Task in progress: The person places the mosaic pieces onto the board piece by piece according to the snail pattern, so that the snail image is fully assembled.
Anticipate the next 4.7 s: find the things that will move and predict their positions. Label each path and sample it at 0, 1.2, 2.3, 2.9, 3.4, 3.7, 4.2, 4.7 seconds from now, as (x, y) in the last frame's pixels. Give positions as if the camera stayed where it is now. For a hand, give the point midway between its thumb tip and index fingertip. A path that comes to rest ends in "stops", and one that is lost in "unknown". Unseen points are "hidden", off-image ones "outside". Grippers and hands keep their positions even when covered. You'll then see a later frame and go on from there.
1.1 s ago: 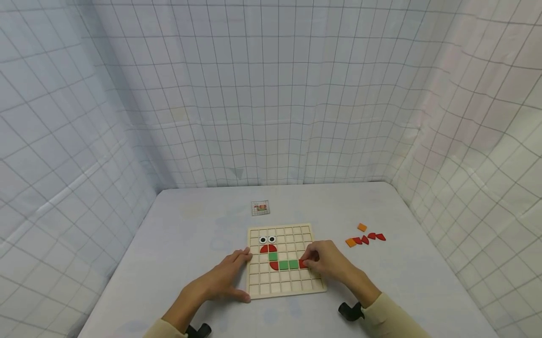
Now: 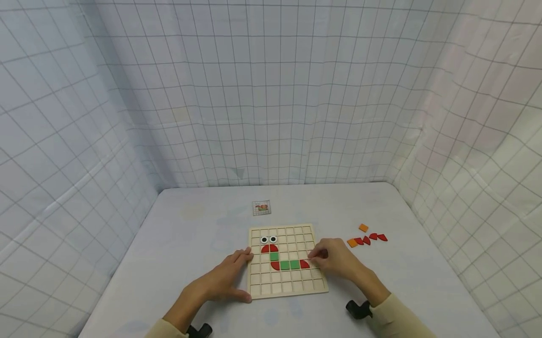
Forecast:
red quarter-circle tile: (359, 241) (359, 241) (358, 239) (352, 239) (335, 239) (324, 238) (306, 238) (288, 243)
right hand: (301, 260) (348, 243) (347, 240) (342, 236) (327, 236) (316, 236) (297, 236) (279, 240)

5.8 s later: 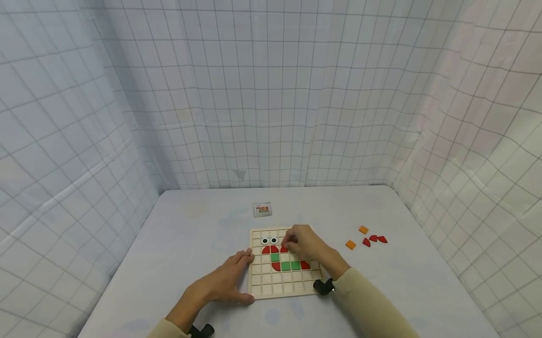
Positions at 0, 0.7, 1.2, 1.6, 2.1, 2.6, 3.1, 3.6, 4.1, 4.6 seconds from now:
right hand: (275, 246) (274, 249) (276, 250) (287, 247) (315, 242) (347, 243) (357, 243) stops

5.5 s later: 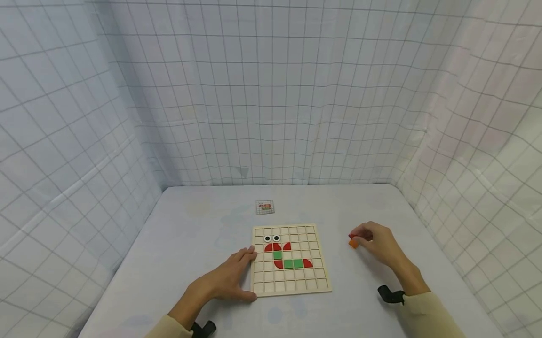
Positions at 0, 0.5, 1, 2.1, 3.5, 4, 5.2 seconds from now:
red quarter-circle tile: (351, 236) (330, 238) (310, 244) (288, 254) stops
right hand: (345, 238) (322, 239) (304, 245) (280, 255) (279, 256) (289, 250) (343, 244)

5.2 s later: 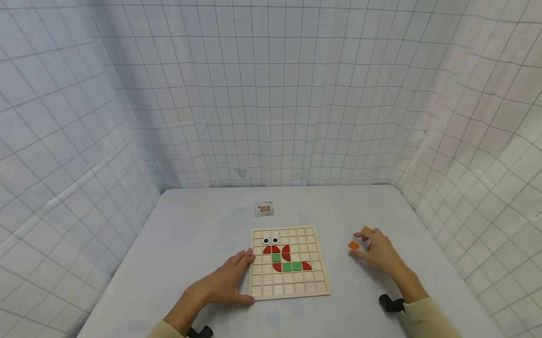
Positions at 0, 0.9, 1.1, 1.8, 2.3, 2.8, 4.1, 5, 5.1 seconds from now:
orange square tile: (353, 245) (352, 245) (350, 244) (335, 242) (314, 247) (300, 249) (294, 248) stops
right hand: (342, 246) (343, 247) (340, 246) (324, 244) (303, 248) (290, 251) (284, 249) (305, 239) (311, 237)

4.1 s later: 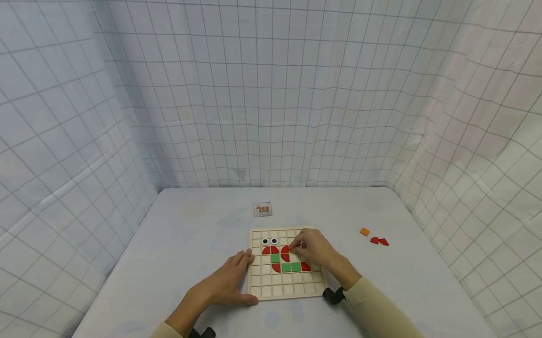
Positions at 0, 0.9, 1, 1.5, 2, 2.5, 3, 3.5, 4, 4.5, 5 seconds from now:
orange square tile: (365, 231) (365, 231) (365, 231) (365, 231) (365, 231) (364, 232) (360, 233) (353, 234) (339, 238) (318, 247) (301, 255)
right hand: (282, 250) (304, 240) (309, 238) (334, 231) (350, 230) (352, 234) (349, 234) (342, 235) (328, 241) (308, 247) (292, 256)

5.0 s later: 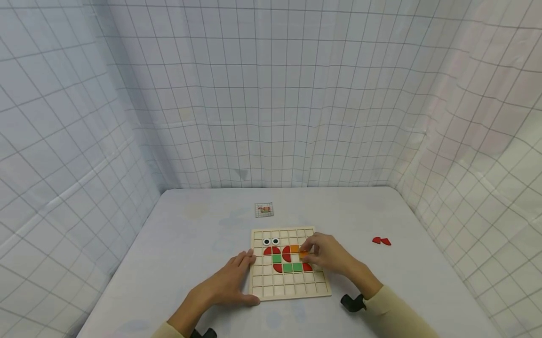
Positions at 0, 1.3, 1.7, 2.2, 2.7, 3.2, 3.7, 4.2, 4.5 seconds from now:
right hand: (293, 256) (290, 259) (288, 259) (287, 259) (292, 253) (313, 242) (343, 236) (360, 237) (360, 238)

